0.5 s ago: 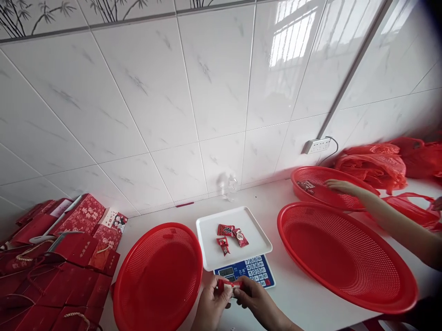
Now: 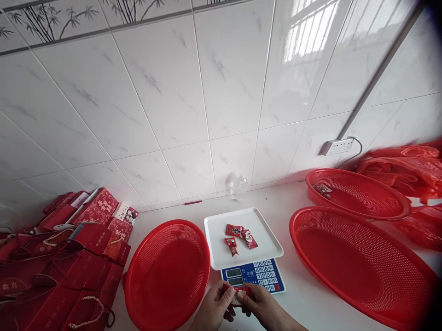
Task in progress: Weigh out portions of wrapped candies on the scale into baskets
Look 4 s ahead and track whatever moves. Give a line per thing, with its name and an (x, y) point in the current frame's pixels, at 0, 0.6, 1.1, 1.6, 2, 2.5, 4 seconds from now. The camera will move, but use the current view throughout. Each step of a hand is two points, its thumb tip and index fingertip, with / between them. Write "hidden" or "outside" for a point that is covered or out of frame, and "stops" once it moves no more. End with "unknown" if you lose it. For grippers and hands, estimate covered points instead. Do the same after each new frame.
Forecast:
right hand: (234, 289)/(239, 304) (234, 291)/(231, 314) (234, 286)/(233, 306) (234, 284)/(237, 301) (234, 286)/(240, 304) (234, 289)/(237, 304) (233, 288)/(240, 306)

